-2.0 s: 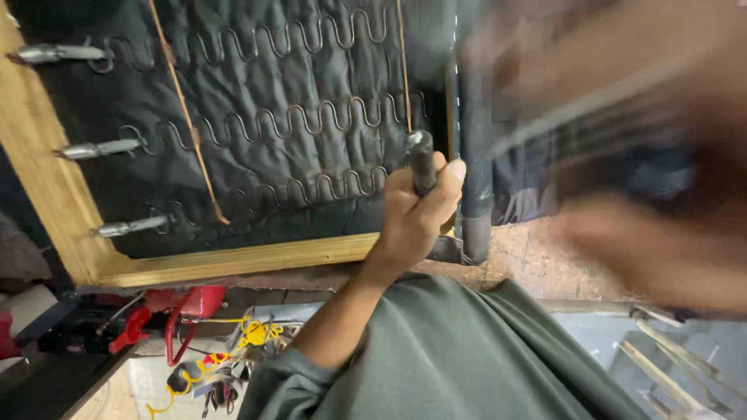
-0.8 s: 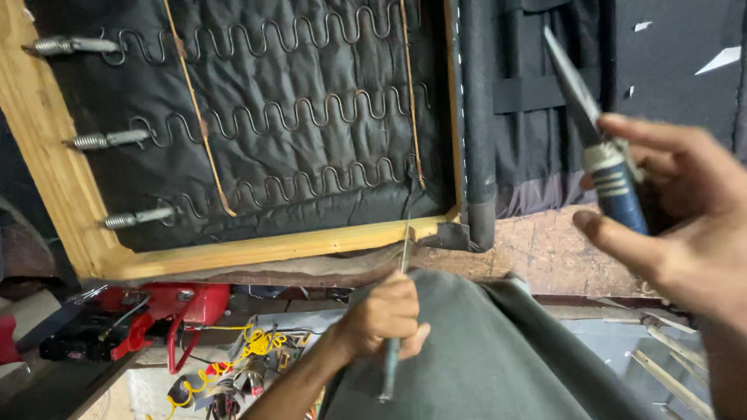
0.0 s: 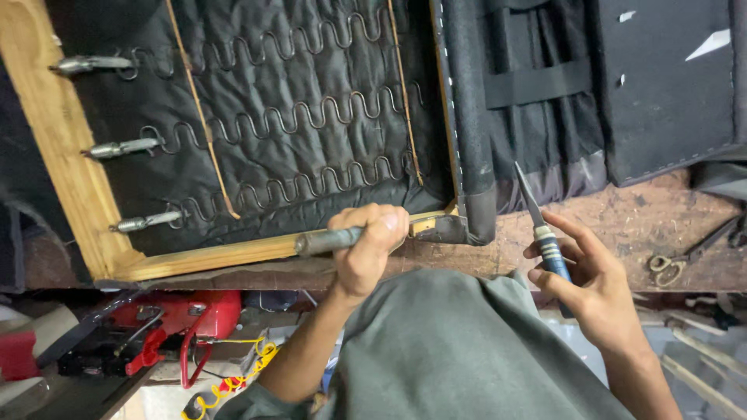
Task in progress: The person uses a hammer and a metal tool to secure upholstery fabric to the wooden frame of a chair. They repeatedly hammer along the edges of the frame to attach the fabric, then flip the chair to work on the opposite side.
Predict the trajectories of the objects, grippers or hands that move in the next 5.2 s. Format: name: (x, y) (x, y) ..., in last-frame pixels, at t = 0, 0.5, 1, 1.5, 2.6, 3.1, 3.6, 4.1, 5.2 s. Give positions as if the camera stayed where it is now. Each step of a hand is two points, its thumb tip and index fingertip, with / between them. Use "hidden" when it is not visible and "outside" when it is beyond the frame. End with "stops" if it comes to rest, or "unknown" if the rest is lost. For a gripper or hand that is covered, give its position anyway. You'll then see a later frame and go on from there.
long screwdriver with dark grey handle: (360, 237) (356, 226) (356, 217) (372, 229) (400, 317) (360, 318) (364, 191) (382, 159) (392, 165)
blue-handled needle-nose pliers: (545, 238) (551, 233) (550, 230) (540, 232) (554, 176) (492, 257) (483, 268) (492, 256) (460, 255)
left hand: (391, 218)/(376, 243) (392, 210)/(370, 236) (394, 206)/(369, 231) (409, 213)/(394, 234) (423, 350)/(395, 341) (398, 303)/(362, 321) (404, 165)/(380, 185) (407, 127)/(392, 148) (418, 159)/(414, 163)
right hand: (537, 277)/(542, 217) (536, 270)/(550, 209) (536, 272)/(552, 210) (533, 274)/(545, 202) (558, 239)/(567, 149) (511, 300)/(491, 244) (497, 293)/(472, 267) (499, 283)/(496, 283) (464, 275)/(466, 250)

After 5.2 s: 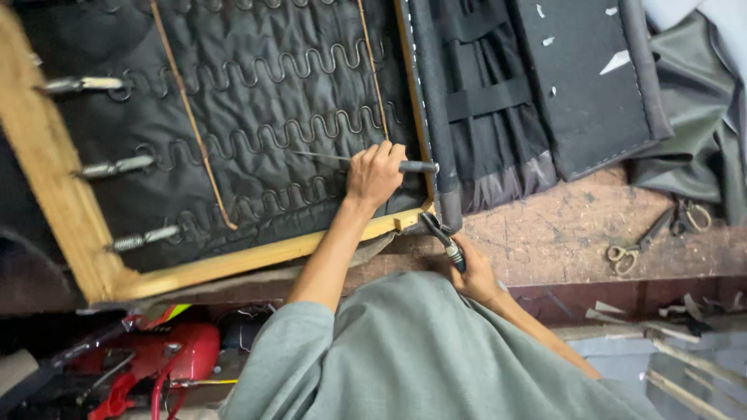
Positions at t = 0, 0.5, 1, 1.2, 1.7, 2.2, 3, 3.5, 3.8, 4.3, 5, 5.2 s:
long screwdriver with dark grey handle: (379, 163) (359, 154) (353, 152) (355, 150) (352, 154) (357, 153) (357, 148) (358, 149) (362, 154) (378, 210) (393, 269) (397, 276)
blue-handled needle-nose pliers: (448, 245) (459, 261) (449, 255) (447, 251) (436, 247) (477, 275) (466, 218) (463, 217) (471, 231) (519, 252) (482, 251) (497, 263)
left hand: (400, 156)/(397, 159) (381, 149)/(384, 149) (373, 144)/(372, 143) (373, 145)/(376, 141) (371, 148)/(371, 146) (378, 142)/(376, 144) (377, 138)/(378, 138) (379, 138)/(377, 138) (384, 143)/(380, 143) (401, 205)/(407, 195) (413, 267)/(418, 254) (414, 273)/(419, 248)
right hand: (454, 264)/(453, 238) (457, 284)/(454, 268) (462, 267)/(435, 261) (447, 268)/(429, 262) (445, 261)/(440, 234) (488, 292)/(477, 260) (500, 225)/(465, 195) (489, 228)/(467, 200) (474, 250)/(460, 241) (512, 279)/(508, 252) (476, 271)/(482, 252) (488, 272)/(503, 249)

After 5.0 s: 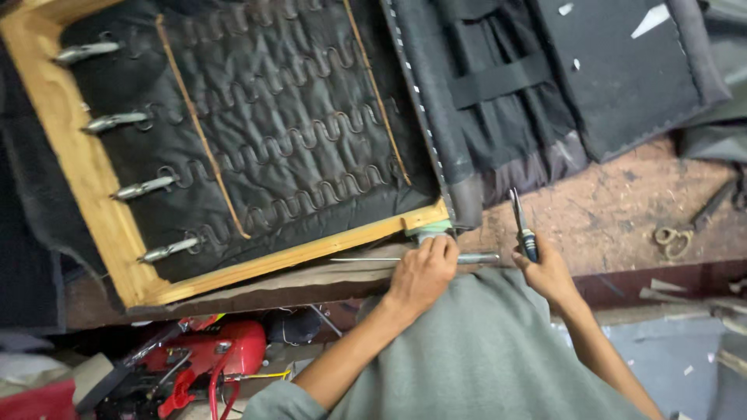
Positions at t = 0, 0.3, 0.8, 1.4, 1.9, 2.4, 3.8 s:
long screwdriver with dark grey handle: (423, 259) (426, 266) (429, 279) (391, 266) (337, 151) (340, 147) (339, 144)
blue-handled needle-nose pliers: (524, 233) (540, 246) (548, 202) (549, 194) (548, 183) (553, 244) (566, 194)
left hand: (443, 256)/(447, 243) (443, 262)/(447, 236) (441, 279)/(454, 238) (401, 248)/(410, 211) (356, 142)/(349, 127) (365, 131)/(356, 118) (366, 128)/(357, 113)
right hand: (518, 255)/(524, 235) (530, 256)/(546, 230) (529, 212)/(560, 190) (534, 207)/(563, 186) (537, 191)/(562, 175) (567, 211)/(624, 183) (556, 185)/(593, 167)

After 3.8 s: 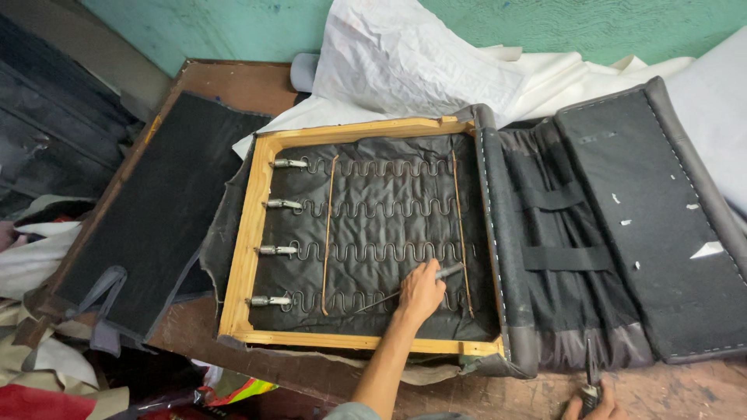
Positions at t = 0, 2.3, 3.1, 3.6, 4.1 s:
long screwdriver with dark grey handle: (416, 285) (417, 281) (427, 282) (429, 277) (430, 276)
blue-handled needle-nose pliers: (591, 387) hidden (609, 390) stops

